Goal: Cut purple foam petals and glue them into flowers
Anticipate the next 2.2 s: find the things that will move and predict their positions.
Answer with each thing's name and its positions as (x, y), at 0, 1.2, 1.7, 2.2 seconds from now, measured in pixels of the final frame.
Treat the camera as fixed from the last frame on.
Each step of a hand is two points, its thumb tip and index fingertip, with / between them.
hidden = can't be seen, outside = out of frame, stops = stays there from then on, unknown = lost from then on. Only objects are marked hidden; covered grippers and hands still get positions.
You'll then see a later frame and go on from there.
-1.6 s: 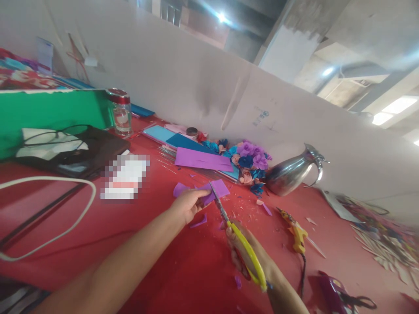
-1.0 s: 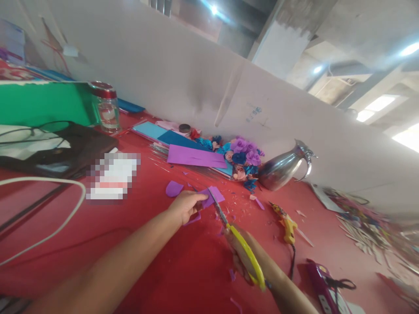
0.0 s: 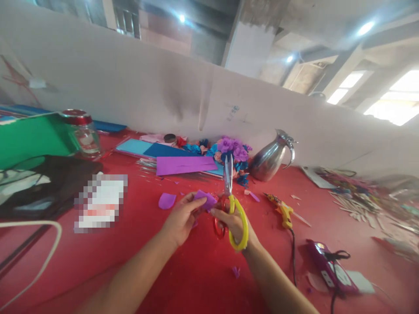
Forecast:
yellow and red handled scissors: (230, 201) (233, 202) (226, 217) (231, 218)
purple foam petal stack: (206, 201) (213, 201) (196, 178) (206, 183)
left hand: (206, 200)/(203, 195) (216, 211)/(214, 208) (198, 182)/(194, 179) (207, 187)/(204, 186)
right hand: (211, 207)/(218, 198) (221, 206)/(223, 198) (218, 225)/(215, 218) (227, 224)/(219, 222)

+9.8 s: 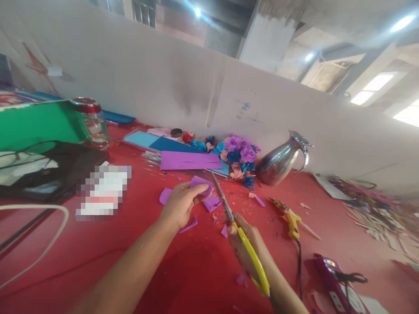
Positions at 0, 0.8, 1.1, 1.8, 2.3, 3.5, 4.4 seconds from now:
yellow and red handled scissors: (236, 227) (279, 227) stops
purple foam petal stack: (201, 185) (213, 202) (222, 201) (223, 201) (231, 202) (225, 201) (229, 200)
left hand: (210, 185)/(208, 185) (218, 202)/(224, 200) (215, 194)/(219, 180) (226, 207)/(226, 198) (228, 205)/(226, 201) (227, 205)/(223, 194) (227, 204)/(227, 203)
right hand: (227, 224)/(224, 227) (234, 195)/(228, 202) (230, 207)/(233, 199) (227, 209)/(228, 206) (232, 209)/(233, 205) (232, 208)/(227, 210) (231, 207)/(228, 208)

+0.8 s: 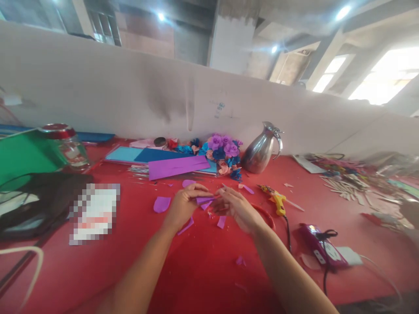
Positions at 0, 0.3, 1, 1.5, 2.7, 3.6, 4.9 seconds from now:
purple foam petal stack: (204, 200) (211, 198) (212, 197) (219, 197) (213, 197) (218, 195) (219, 199)
left hand: (208, 199)/(213, 196) (204, 193)/(206, 179) (216, 202)/(215, 194) (217, 199)/(214, 197) (216, 200)/(212, 191) (216, 199)/(217, 199) (216, 202)/(219, 201)
right hand: (220, 190)/(217, 197) (219, 201)/(221, 194) (216, 204)/(218, 201) (220, 202)/(221, 199) (219, 201)/(216, 204) (220, 201)/(218, 202) (220, 203)/(220, 206)

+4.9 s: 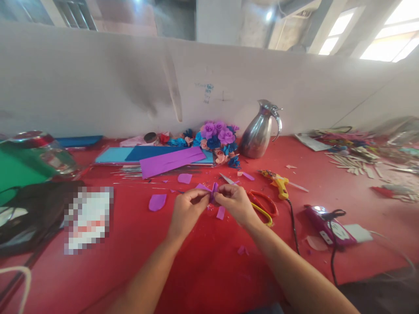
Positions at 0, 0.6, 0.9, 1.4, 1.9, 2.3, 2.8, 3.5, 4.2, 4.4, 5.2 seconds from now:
purple foam petal stack: (213, 192) (213, 192) (213, 192) (213, 192) (214, 191) (214, 189) (211, 192) (208, 198) stops

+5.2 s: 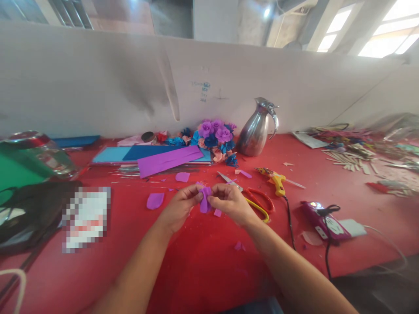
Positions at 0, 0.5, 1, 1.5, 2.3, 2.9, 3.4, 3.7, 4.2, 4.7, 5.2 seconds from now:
purple foam petal stack: (205, 199) (204, 197) (171, 203) (168, 201) stops
small purple foam petal: (183, 176) (183, 176) (183, 176) (183, 176) (180, 180) (162, 181) (150, 198) (154, 204) (155, 200) (155, 196) (155, 196)
left hand: (206, 194)/(205, 197) (205, 192)/(204, 196) (175, 196)/(173, 196) (170, 196)/(171, 194) (134, 179)/(129, 189) (165, 182)/(163, 173) (141, 188)/(141, 187) (133, 208)/(145, 201) (162, 215)/(168, 206) (164, 216)/(170, 208) (166, 215)/(170, 203)
right hand: (208, 200)/(208, 201) (209, 200)/(208, 203) (212, 199)/(209, 199) (212, 199)/(207, 199) (189, 180)/(188, 178) (175, 180)/(171, 177) (160, 193)/(157, 196) (163, 198)/(159, 199) (165, 194)/(161, 193) (188, 186)/(187, 188) (180, 183)/(181, 183)

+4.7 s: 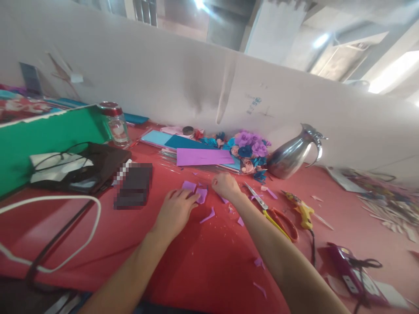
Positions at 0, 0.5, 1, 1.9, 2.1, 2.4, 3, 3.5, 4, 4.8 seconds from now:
folded purple foam rectangle: (225, 200) hidden hidden (238, 190) (240, 204) (242, 208) (246, 199) (248, 198) (248, 200) (244, 194)
left hand: (194, 204)/(199, 198) (194, 203)/(199, 194) (192, 197)/(196, 192) (200, 197)/(204, 182) (228, 200)/(224, 180) (243, 202)/(239, 201) (241, 199)/(236, 195) (238, 198)/(238, 194) (237, 199)/(245, 198) (244, 199)/(239, 196)
right hand: (216, 184)/(214, 185) (211, 179)/(210, 179) (211, 188)/(208, 188) (244, 192)/(244, 188) (245, 204)/(242, 193) (245, 204)/(244, 191) (246, 203)/(249, 188) (255, 200)/(257, 195) (252, 202)/(254, 196) (257, 202)/(249, 200)

